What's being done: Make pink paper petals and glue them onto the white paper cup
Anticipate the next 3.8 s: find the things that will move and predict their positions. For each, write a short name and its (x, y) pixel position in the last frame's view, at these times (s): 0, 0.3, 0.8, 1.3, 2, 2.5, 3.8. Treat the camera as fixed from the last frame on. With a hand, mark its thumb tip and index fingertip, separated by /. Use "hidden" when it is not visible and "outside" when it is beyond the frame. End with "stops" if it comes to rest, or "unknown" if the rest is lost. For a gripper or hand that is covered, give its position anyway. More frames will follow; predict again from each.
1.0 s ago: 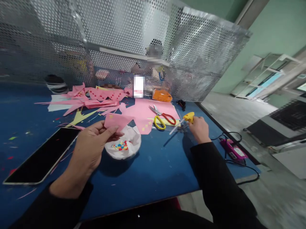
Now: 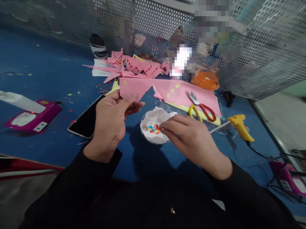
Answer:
pink paper cutout with yellow squares: (152, 87) (150, 87) (153, 90) (153, 92) (160, 99) (174, 106) (173, 108)
left hand: (138, 94)/(136, 94) (138, 94)/(136, 94) (141, 96)/(139, 97) (143, 98)/(141, 99) (159, 103)/(153, 102) (178, 113)/(175, 109) (177, 116)/(173, 117)
right hand: (164, 129)/(160, 130) (159, 124)/(156, 126) (156, 126)/(158, 131) (157, 123)/(156, 126) (172, 122)/(170, 126) (181, 108)/(180, 111) (180, 108)/(178, 111)

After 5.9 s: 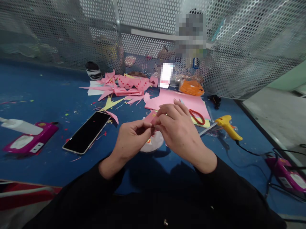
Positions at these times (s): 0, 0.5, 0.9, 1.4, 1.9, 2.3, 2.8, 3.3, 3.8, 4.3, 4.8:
pink paper cutout with yellow squares: (151, 118) (154, 119) (157, 118) (139, 105) (138, 107) (139, 108) (140, 108) (141, 107) (150, 112) stops
left hand: (156, 129)/(157, 131) (156, 128)/(155, 129) (155, 123)/(153, 124) (128, 103)/(127, 110) (119, 99)/(131, 110) (121, 99)/(132, 111) (124, 100)/(132, 111) (127, 103)/(132, 110) (151, 121)/(150, 122) (154, 124)/(155, 124) (155, 125)/(155, 124)
right hand: (159, 122)/(154, 126) (163, 116)/(157, 120) (168, 112)/(164, 116) (152, 134)/(152, 137) (154, 131)/(154, 135) (152, 131)/(154, 135) (153, 131)/(153, 134) (148, 130)/(145, 133) (155, 124)/(156, 124) (156, 123)/(155, 125) (157, 124)/(154, 126)

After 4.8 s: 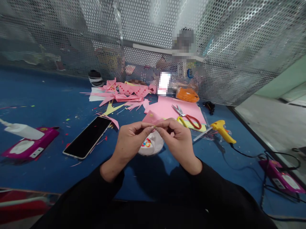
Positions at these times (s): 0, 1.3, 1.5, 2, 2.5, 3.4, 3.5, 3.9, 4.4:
pink paper cutout with yellow squares: (153, 118) (153, 121) (153, 121) (154, 121) (155, 121) (156, 123) (157, 123) (158, 126) (157, 127)
left hand: (156, 128)/(156, 127) (153, 129)/(156, 132) (152, 128)/(156, 130) (154, 129)/(157, 133) (157, 131)/(157, 133) (159, 131)/(159, 132) (159, 131)/(159, 132) (157, 129)/(150, 131) (158, 128)/(152, 126)
right hand: (158, 127)/(155, 129) (158, 127)/(153, 128) (160, 127)/(156, 128) (159, 127)/(159, 132) (159, 127)/(159, 133) (164, 124)/(164, 128) (164, 123)/(165, 127) (162, 126)/(164, 130) (161, 127)/(163, 131)

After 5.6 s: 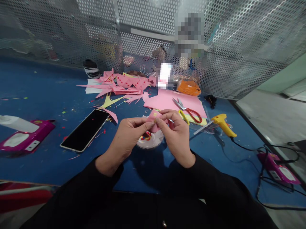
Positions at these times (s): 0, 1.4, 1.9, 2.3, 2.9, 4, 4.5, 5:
pink paper cutout with yellow squares: (155, 121) (156, 121) (155, 122) (156, 123) (155, 122) (161, 110) stops
yellow hot glue gun: (223, 124) (223, 124) (223, 124) (223, 124) (223, 124) (217, 118) (219, 118) (220, 118)
tiny yellow square decoration: hidden hidden hidden (154, 120) hidden (147, 110) hidden hidden
left hand: (159, 122)/(157, 128) (157, 121)/(151, 127) (157, 121)/(150, 129) (155, 117)/(150, 126) (157, 122)/(150, 128) (152, 117)/(152, 123) stops
right hand: (157, 118)/(159, 122) (158, 120)/(161, 116) (157, 122)/(158, 118) (161, 119)/(161, 117) (161, 121)/(160, 117) (217, 117)/(219, 114) unknown

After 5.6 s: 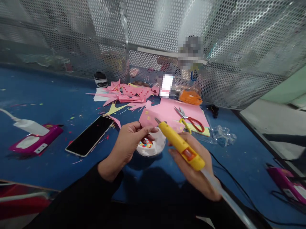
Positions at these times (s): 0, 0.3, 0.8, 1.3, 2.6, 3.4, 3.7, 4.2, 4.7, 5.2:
yellow hot glue gun: (181, 145) (172, 148) (172, 148) (172, 149) (172, 149) (174, 148) (175, 147) (206, 127) (222, 129) (224, 130)
tiny yellow square decoration: (149, 118) (149, 118) (149, 118) (149, 118) (149, 118) (149, 118) (150, 118) (144, 115) stops
left hand: (156, 126)/(153, 132) (154, 127)/(152, 132) (155, 126)/(154, 130) (155, 126)/(155, 127) (155, 126)/(155, 128) (155, 126)/(154, 127) (156, 128)/(156, 127) (151, 122)/(150, 126) stops
right hand: (170, 149)/(169, 145) (165, 150)/(167, 148) (166, 150)/(169, 150) (166, 149)/(170, 152) (167, 149)/(172, 154) (166, 148)/(172, 154) (168, 147)/(173, 152) (192, 132)/(193, 134) (222, 132)/(223, 135) (225, 134)/(227, 137)

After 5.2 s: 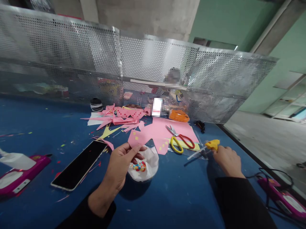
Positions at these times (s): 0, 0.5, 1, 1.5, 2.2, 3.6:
yellow hot glue gun: (213, 145) (216, 151) stops
left hand: (143, 145)/(143, 148) (140, 141)/(138, 143) (140, 142)/(140, 144) (139, 142)/(140, 143) (139, 142)/(140, 144) (143, 143)/(143, 147)
right hand: (215, 149)/(218, 152) (185, 147)/(183, 148) (146, 161)/(145, 164) (141, 168)/(142, 170) (141, 166)/(145, 171) (145, 154)/(149, 154)

